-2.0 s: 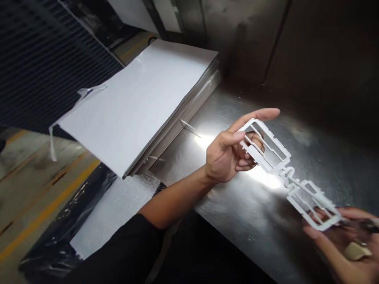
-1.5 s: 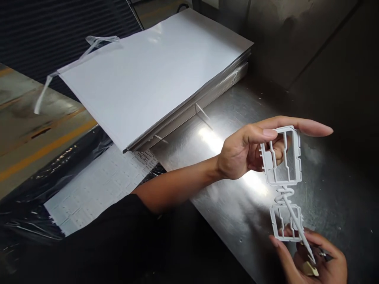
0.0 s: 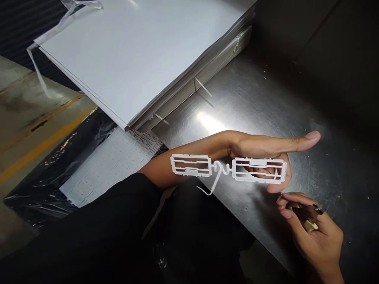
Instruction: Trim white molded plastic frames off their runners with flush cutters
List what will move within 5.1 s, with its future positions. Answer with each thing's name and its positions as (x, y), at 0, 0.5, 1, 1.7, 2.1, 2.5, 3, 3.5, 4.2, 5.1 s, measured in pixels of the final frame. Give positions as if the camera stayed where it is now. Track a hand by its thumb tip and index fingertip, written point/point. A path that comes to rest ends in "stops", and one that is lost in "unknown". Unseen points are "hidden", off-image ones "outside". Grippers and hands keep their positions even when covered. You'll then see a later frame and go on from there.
white plastic frame: (259, 170) (263, 168) (289, 131) (287, 178) (196, 208) hidden hidden hidden hidden hidden
white plastic frame: (191, 165) (197, 179) (305, 183) (319, 199) (341, 194) (308, 161) hidden hidden (344, 194) (327, 174)
white wavy plastic runner: (221, 168) (227, 174) (298, 159) (300, 189) (313, 173) (288, 146) hidden hidden (351, 169) (355, 181)
flush cutters with cream handles: (306, 216) (300, 216) (344, 204) (371, 218) outside (344, 174) hidden hidden (326, 228) (365, 232)
left hand: (336, 155)/(292, 162) (347, 143)/(290, 171) (323, 130)/(299, 114) (319, 175)/(277, 158) (207, 209)/(196, 193) unknown
right hand: (281, 206)/(283, 198) (276, 207)/(276, 197) (314, 188)/(311, 183) (343, 209)/(319, 192) (353, 196)/(345, 196) (318, 163)/(329, 169) unknown

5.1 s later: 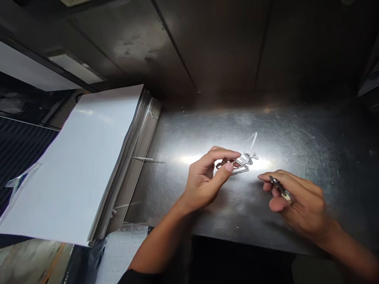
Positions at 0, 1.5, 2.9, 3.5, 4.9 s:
white plastic frame: (232, 166) (227, 172) (230, 174) (229, 173) (210, 166)
white wavy plastic runner: (250, 156) (258, 163) (258, 166) (258, 167) (253, 167)
flush cutters with cream handles: (281, 189) (261, 181) (259, 180) (261, 182) (256, 181)
left hand: (232, 165)/(241, 155) (243, 172)/(242, 161) (245, 171)/(244, 161) (247, 174)/(245, 162) (219, 150)/(223, 156)
right hand: (270, 206)/(261, 182) (256, 190)/(256, 154) (254, 188)/(255, 154) (253, 188)/(255, 152) (253, 185)/(252, 161)

